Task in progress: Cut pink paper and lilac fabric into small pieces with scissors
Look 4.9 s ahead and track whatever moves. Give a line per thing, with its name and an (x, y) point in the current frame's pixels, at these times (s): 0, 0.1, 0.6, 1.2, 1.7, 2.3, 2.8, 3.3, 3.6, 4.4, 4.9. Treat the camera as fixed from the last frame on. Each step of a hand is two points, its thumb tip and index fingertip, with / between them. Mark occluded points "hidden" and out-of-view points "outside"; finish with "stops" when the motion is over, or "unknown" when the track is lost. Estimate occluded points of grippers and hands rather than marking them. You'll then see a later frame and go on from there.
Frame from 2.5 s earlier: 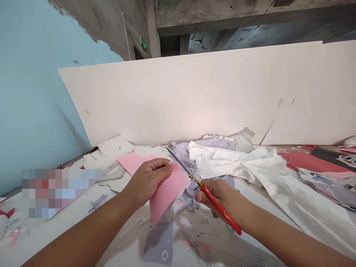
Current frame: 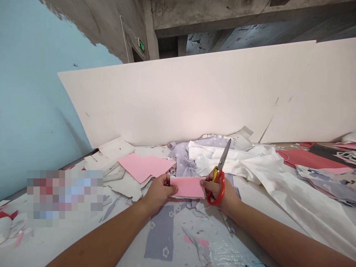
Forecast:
red-handled scissors: (218, 173) (219, 174) (220, 172) (219, 173) (220, 167) (209, 169) (217, 165) (216, 166) stops
pink paper rectangle with lilac fabric backing: (187, 187) (187, 188) (187, 189) (185, 189) (183, 187) (170, 166) (186, 185) (187, 188) (186, 186) (187, 187) (189, 183)
left hand: (181, 188)/(175, 183) (182, 188)/(175, 184) (176, 184)/(175, 181) (179, 188)/(186, 183) (178, 186)/(181, 185) (165, 167)/(168, 167) (181, 184)/(188, 181) (182, 183)/(190, 188) (180, 179)/(183, 187) (179, 179)/(182, 184) (174, 175)/(185, 175)
right hand: (202, 181)/(209, 180) (202, 181)/(210, 181) (202, 181)/(210, 179) (199, 181)/(209, 180) (203, 171)/(207, 174) (206, 179)/(204, 180) (202, 176)/(207, 175) (201, 179)/(204, 173) stops

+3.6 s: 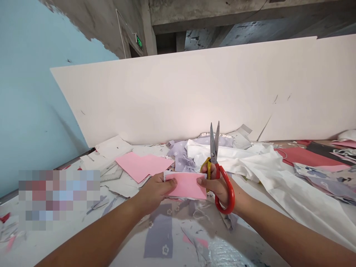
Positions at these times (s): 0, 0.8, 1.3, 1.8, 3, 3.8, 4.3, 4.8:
red-handled scissors: (215, 165) (214, 166) (216, 167) (216, 168) (200, 180) (197, 185) (204, 175) (213, 192)
pink paper rectangle with lilac fabric backing: (185, 185) (185, 187) (187, 183) (187, 184) (183, 225) (184, 237) (182, 213) (181, 207)
left hand: (179, 179)/(182, 187) (178, 179)/(181, 183) (172, 175)/(184, 175) (175, 173)/(178, 172) (170, 197)/(178, 200) (196, 211)/(187, 216) (188, 192)/(183, 200) (182, 184)/(184, 186)
right hand: (200, 179)/(204, 173) (199, 178)/(202, 174) (199, 177)/(204, 174) (198, 179)/(204, 175) (202, 206)/(199, 195) (200, 212)/(198, 200) (197, 193)/(203, 186) (212, 206)/(220, 201)

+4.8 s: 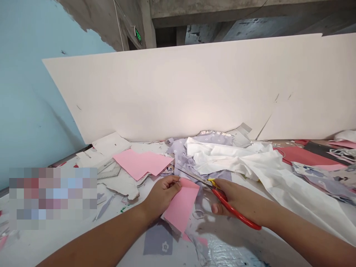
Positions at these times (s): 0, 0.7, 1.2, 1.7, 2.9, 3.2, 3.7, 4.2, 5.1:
red-handled scissors: (214, 191) (214, 193) (214, 195) hidden (215, 193) (215, 182) (211, 179) (208, 183) (218, 178)
pink paper rectangle with lilac fabric backing: (181, 205) (183, 209) (183, 210) (184, 209) (182, 208) (182, 210) (191, 234) (189, 234) (179, 213)
left hand: (182, 182)/(184, 184) (184, 186)/(184, 190) (185, 186)/(186, 190) (185, 185)/(187, 188) (183, 184)/(184, 191) (185, 186)/(186, 192) (200, 205)/(197, 212) (201, 208)/(194, 212) (186, 186)/(186, 191)

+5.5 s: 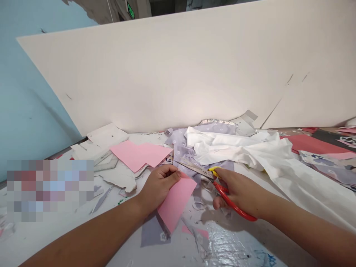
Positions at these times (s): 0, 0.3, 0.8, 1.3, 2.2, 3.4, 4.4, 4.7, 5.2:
red-handled scissors: (215, 182) (213, 184) (212, 186) (212, 187) hidden (221, 167) (220, 170) (210, 175) (232, 166)
pink paper rectangle with lilac fabric backing: (175, 202) (176, 202) (176, 203) (176, 203) (179, 203) (191, 188) (199, 195) (209, 224) (207, 198)
left hand: (181, 172)/(182, 176) (182, 172)/(184, 175) (182, 173)/(184, 175) (183, 173)/(183, 176) (186, 174)/(183, 181) (187, 185)/(183, 178) (186, 181)/(181, 168) (195, 200)/(196, 181) (204, 196)/(201, 182)
right hand: (217, 199)/(219, 187) (216, 203)/(220, 193) (215, 201)/(218, 196) (213, 199)/(221, 199) unknown

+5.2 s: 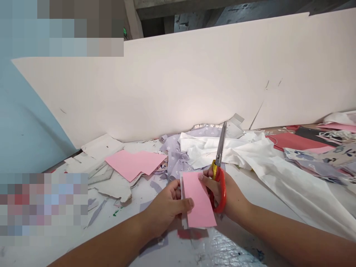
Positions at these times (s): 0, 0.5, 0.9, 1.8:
pink paper rectangle with lilac fabric backing: (197, 200) (193, 202) (191, 202) (189, 205)
left hand: (193, 198)/(192, 185) (191, 203)/(190, 192) stops
right hand: (201, 174)/(208, 178) (201, 177)/(211, 178) (202, 177)/(210, 179) (199, 182)/(209, 179)

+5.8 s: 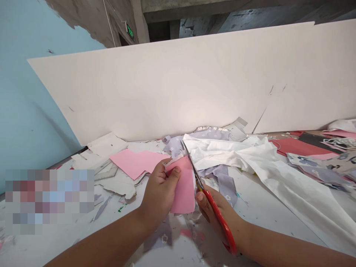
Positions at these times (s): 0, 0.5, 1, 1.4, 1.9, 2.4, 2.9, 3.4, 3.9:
pink paper rectangle with lilac fabric backing: (181, 185) (179, 186) (177, 186) (176, 186) (176, 186) (175, 186) (178, 182) (175, 190) (177, 184)
left hand: (178, 166)/(177, 162) (177, 166)/(179, 161) (175, 165)/(176, 162) (176, 165)/(175, 160) (174, 165)/(174, 159) (175, 166)/(174, 160) (175, 164)/(173, 164) (175, 170)/(171, 159) (170, 163)/(163, 169)

